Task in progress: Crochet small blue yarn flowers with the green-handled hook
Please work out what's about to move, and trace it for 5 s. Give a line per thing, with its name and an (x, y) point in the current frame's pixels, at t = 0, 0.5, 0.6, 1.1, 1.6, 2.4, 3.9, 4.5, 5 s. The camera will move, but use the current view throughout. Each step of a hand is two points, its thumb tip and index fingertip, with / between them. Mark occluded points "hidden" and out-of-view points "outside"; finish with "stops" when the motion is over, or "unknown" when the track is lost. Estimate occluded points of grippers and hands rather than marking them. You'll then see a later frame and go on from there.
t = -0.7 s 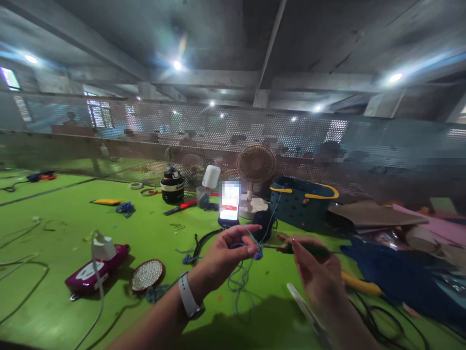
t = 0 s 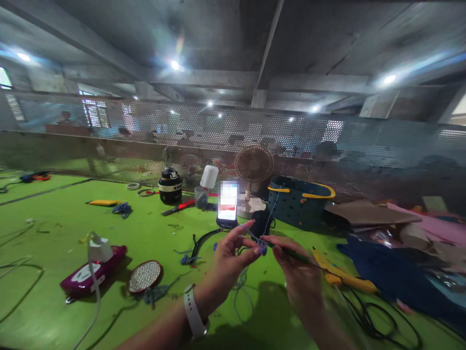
green-handled crochet hook: (294, 255) (290, 254) (290, 262) (284, 260) (295, 267) (294, 248) (299, 250) stops
left hand: (265, 250)/(255, 222) (268, 254)/(261, 230) (267, 252)/(259, 226) (264, 249)/(253, 221) (254, 252)/(258, 226) (262, 251)/(253, 221) (261, 254)/(260, 228) stops
right hand: (272, 246)/(271, 245) (268, 248)/(266, 247) (268, 251)/(266, 249) (267, 251)/(264, 248) (274, 262)/(272, 259) (272, 240)/(271, 239) (275, 242)/(273, 239) (276, 243)/(275, 239) (279, 244)/(278, 242)

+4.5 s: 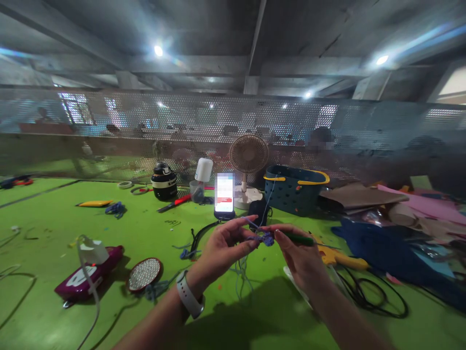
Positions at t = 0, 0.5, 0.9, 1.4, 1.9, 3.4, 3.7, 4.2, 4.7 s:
small blue crocheted yarn flower: (267, 239) (268, 242) (267, 246) (266, 252) (262, 257) (260, 257) (260, 257) (260, 256) (264, 253)
left hand: (259, 245)/(256, 218) (257, 246)/(256, 217) (257, 249)/(257, 220) (253, 255)/(257, 219) (250, 259)/(258, 223) (249, 255)/(257, 224) stops
right hand: (274, 233)/(272, 228) (276, 233)/(275, 231) (278, 234)/(276, 233) (282, 237)/(276, 238) (273, 246)/(269, 246) (273, 248)/(268, 248) (275, 249)/(270, 248) (276, 250)/(270, 248) (280, 251)/(273, 246)

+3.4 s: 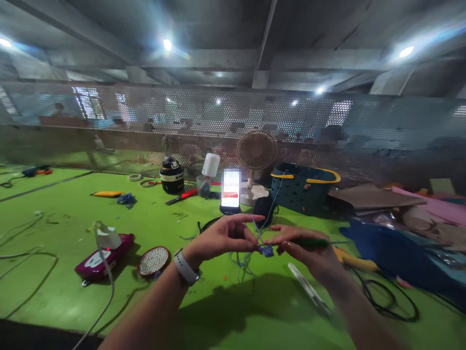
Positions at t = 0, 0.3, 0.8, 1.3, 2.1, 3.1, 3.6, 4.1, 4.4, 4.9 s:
green-handled crochet hook: (307, 242) (308, 242) (308, 242) (310, 242) (310, 242) (306, 243) (280, 257) (278, 263) (288, 263) (307, 243)
small blue crocheted yarn flower: (267, 251) (267, 251) (267, 250) (271, 247) (269, 249) (265, 252) (251, 241) (256, 232) (258, 232) (261, 237)
left hand: (256, 248)/(264, 219) (256, 248)/(265, 219) (256, 246)/(264, 217) (256, 247)/(264, 214) (257, 251)/(265, 216) (257, 251)/(265, 219) (250, 240)/(251, 210) (262, 233)/(251, 201) (262, 239)/(259, 208) (253, 234)/(257, 211)
right hand: (280, 243)/(276, 243) (282, 244)/(277, 243) (284, 245)/(278, 243) (287, 246)/(280, 241) (288, 247)/(283, 241) (278, 247)/(273, 244) (256, 247)/(247, 248) (262, 237)/(254, 230) (265, 245)/(257, 239) (277, 238)/(274, 236)

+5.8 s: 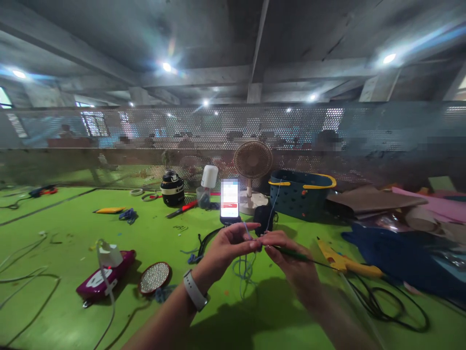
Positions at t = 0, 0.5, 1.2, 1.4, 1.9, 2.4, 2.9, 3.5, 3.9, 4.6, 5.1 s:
green-handled crochet hook: (291, 253) (289, 248) (287, 243) (285, 233) (274, 247) (277, 254) (279, 255) (282, 257) (283, 254) (283, 254) (277, 266)
small blue crocheted yarn flower: (259, 244) (257, 244) (259, 243) (262, 241) (252, 248) (257, 255) (258, 254) stops
left hand: (260, 246)/(258, 226) (264, 251)/(257, 218) (266, 250)/(254, 214) (268, 245)/(252, 210) (256, 246)/(242, 217) (257, 253)/(252, 225) (256, 253)/(241, 219) (257, 251)/(243, 219) (259, 251)/(244, 220) (259, 252)/(244, 219) (258, 248)/(240, 220)
right hand: (266, 248)/(262, 246) (265, 243)/(263, 241) (262, 241)/(259, 242) (265, 234)/(260, 237) (257, 246)/(255, 242) (259, 253)/(257, 249) (261, 253)/(259, 246) (261, 253)/(259, 246) (263, 250)/(260, 245) (265, 249)/(262, 245) (261, 258)/(256, 249)

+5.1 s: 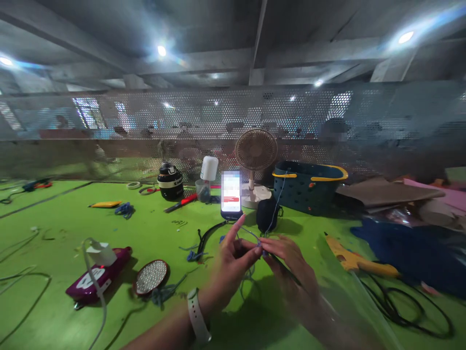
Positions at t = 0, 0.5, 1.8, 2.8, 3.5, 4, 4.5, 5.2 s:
green-handled crochet hook: (285, 268) (293, 275) (297, 269) (298, 256) (303, 261) (305, 256) (307, 251) (309, 250)
small blue crocheted yarn flower: (263, 251) (267, 257) (251, 255) (264, 260) (266, 255) (267, 252) (264, 257) (266, 261)
left hand: (264, 248)/(242, 215) (266, 255)/(252, 218) (249, 255)/(253, 218) (264, 263)/(257, 218) (265, 257)/(256, 218) (260, 252)/(257, 220) (256, 252)/(257, 219) (255, 253)/(258, 221)
right hand: (267, 258)/(261, 249) (272, 264)/(265, 252) (279, 268)/(269, 259) (277, 256)/(269, 252) (279, 254)/(272, 247) (282, 251)/(275, 245) (289, 242)/(281, 246) (290, 243)/(282, 249)

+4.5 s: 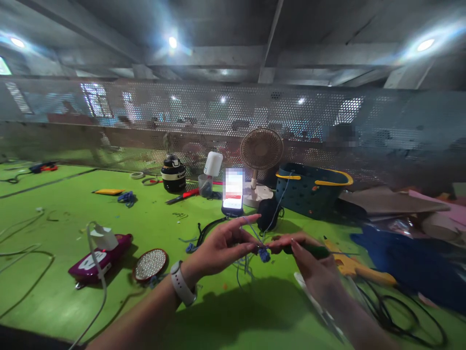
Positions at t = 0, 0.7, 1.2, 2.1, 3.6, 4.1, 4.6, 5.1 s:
green-handled crochet hook: (307, 251) (309, 250) (307, 250) (285, 287) (296, 275) (304, 275) (306, 272) (306, 266)
small blue crocheted yarn flower: (264, 254) (265, 258) (265, 259) (259, 248) (265, 251) (261, 243) stops
left hand: (256, 248)/(259, 216) (255, 249)/(260, 219) (257, 250)/(261, 220) (257, 241)/(250, 216) (260, 247)/(253, 214) (254, 240)/(248, 208) stops
right hand: (289, 242)/(281, 244) (291, 242)/(282, 247) (290, 242)/(282, 249) (270, 268)/(260, 259) (276, 262)/(268, 254) (283, 264)/(271, 252) (286, 264)/(275, 255) (285, 259)/(277, 253)

